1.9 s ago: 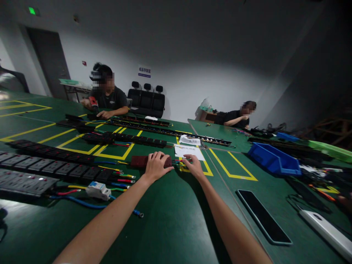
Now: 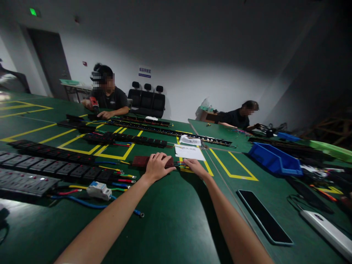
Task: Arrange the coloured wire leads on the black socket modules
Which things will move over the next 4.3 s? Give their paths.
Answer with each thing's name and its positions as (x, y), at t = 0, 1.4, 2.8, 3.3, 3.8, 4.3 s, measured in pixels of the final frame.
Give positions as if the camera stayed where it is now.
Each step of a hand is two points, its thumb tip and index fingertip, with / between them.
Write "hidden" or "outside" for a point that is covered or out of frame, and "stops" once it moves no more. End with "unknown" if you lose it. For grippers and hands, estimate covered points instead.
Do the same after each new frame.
right hand: (183, 160)/(183, 167) (189, 157)/(189, 163) (188, 158)/(187, 161) (188, 159)/(187, 161) (188, 156)/(186, 161) (194, 153)/(190, 158)

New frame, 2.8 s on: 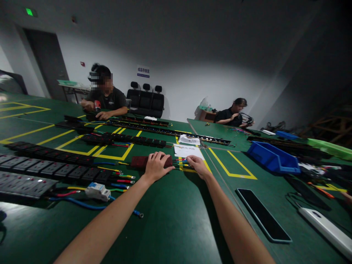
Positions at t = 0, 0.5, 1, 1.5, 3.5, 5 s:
dark red socket module with wire leads: (151, 161) (152, 162) (154, 164) (156, 163) hidden (76, 145)
black socket module with wire leads: (97, 139) (97, 139) (97, 139) (97, 139) (97, 139) (151, 153)
right hand: (187, 158)/(186, 161) (187, 158)/(186, 160) (187, 156)/(186, 160) (193, 152)/(190, 157) (191, 154)/(188, 159) (186, 155)/(183, 161)

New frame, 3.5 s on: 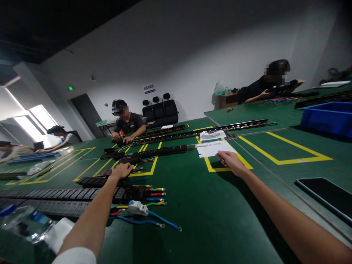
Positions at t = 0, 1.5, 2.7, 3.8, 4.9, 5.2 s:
black socket module with wire leads: (129, 160) (173, 162) (172, 164) stops
right hand: (216, 152)/(216, 157) (212, 154)/(211, 160) (211, 160)/(211, 159) (209, 161)/(210, 161) (207, 161)/(210, 160) (206, 162)/(210, 161)

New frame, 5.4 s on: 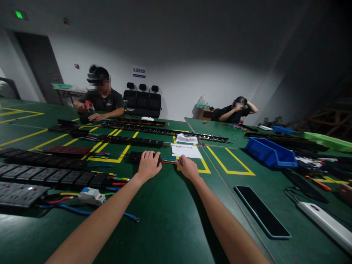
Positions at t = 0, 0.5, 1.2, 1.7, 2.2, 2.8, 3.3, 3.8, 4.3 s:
right hand: (176, 161)/(179, 161) (176, 161)/(179, 161) (176, 161)/(180, 161) (176, 161)/(180, 162) (177, 161)/(180, 159) (177, 160)/(180, 158) (181, 160)/(181, 161) (178, 160)/(181, 169) (174, 162)/(178, 171)

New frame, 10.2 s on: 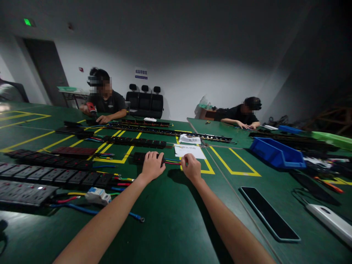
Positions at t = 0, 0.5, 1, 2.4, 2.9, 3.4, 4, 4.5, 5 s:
right hand: (183, 158)/(183, 160) (183, 159)/(184, 164) (182, 161)/(183, 164) (182, 161)/(182, 163) (182, 161)/(182, 163) (182, 160)/(183, 162) (176, 163)/(182, 161) stops

